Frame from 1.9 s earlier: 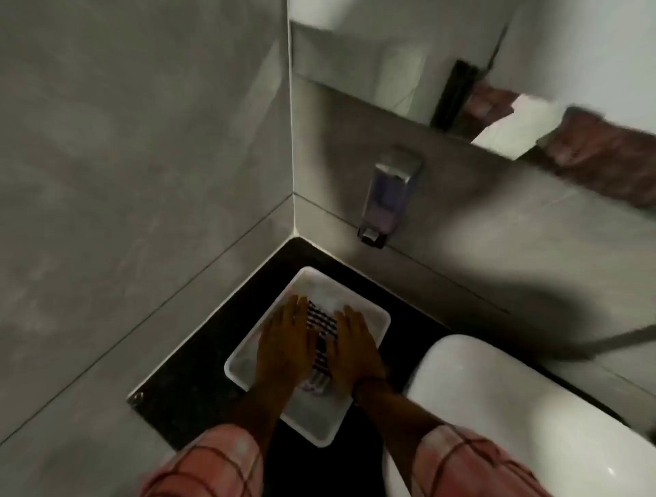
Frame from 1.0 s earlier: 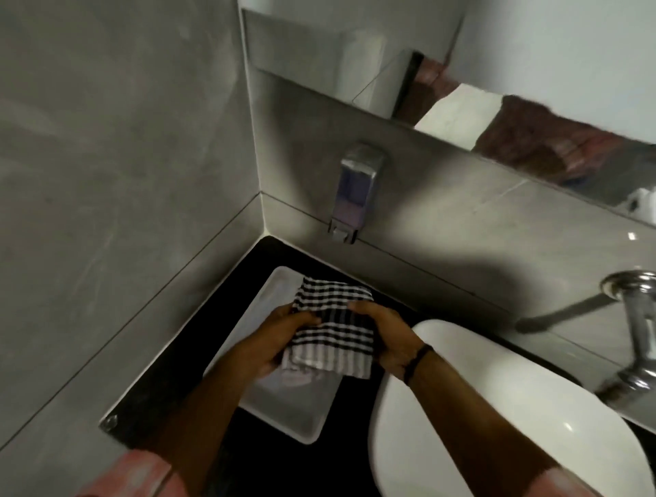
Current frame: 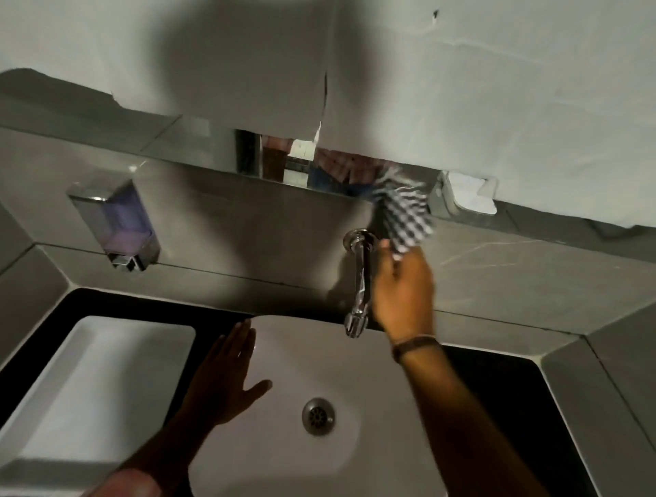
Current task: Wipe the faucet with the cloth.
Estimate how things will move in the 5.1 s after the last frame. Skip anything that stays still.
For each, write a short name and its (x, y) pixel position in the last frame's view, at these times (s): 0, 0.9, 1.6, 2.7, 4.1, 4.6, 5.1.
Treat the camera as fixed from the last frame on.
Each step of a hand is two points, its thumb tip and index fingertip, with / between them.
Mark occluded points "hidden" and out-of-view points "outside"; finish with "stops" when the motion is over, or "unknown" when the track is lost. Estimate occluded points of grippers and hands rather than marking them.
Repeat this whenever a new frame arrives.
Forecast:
black and white checkered cloth: (405, 213) (370, 225) (362, 274) (356, 248) (379, 249) (343, 271) (358, 241)
left hand: (270, 379)/(248, 332) (273, 380)/(250, 328) (279, 389)/(252, 330) (277, 384)/(250, 332) (277, 385)/(251, 340) (275, 394)/(248, 340) (278, 390)/(247, 349)
right hand: (389, 244)/(386, 242) (352, 240)/(357, 247) (387, 249)/(347, 259) (339, 284)/(346, 274) (386, 255)/(362, 259) (372, 257)/(334, 256) (359, 226)/(348, 235)

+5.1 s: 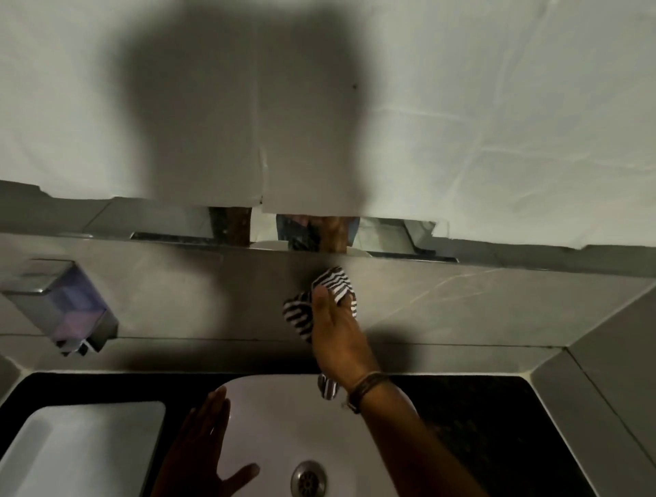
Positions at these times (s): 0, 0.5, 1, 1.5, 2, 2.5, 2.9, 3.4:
black and white checkered cloth: (320, 297) (314, 304) (309, 316) (310, 315) (311, 317) (316, 373) (313, 375) (313, 323)
left hand: (258, 464)/(223, 418) (256, 460)/(224, 399) stops
right hand: (317, 285)/(311, 289) (310, 311)/(328, 307) (323, 305)/(323, 316) (317, 307)/(331, 313) (320, 308)/(330, 316) (326, 379)/(336, 362) (324, 378)/(337, 365) (327, 302)/(336, 313)

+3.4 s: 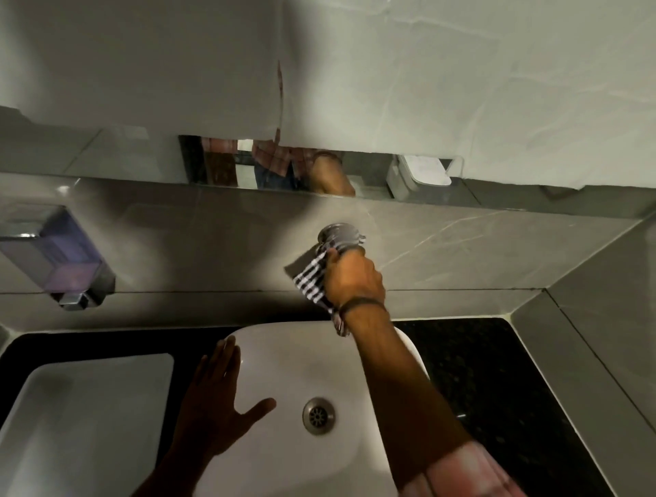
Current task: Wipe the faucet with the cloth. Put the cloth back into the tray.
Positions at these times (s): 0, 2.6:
black and white checkered cloth: (323, 268) (91, 449)
left hand: (271, 397)/(233, 345) (55, 452)/(57, 412)
right hand: (337, 247)/(345, 258) (120, 422)/(149, 389)

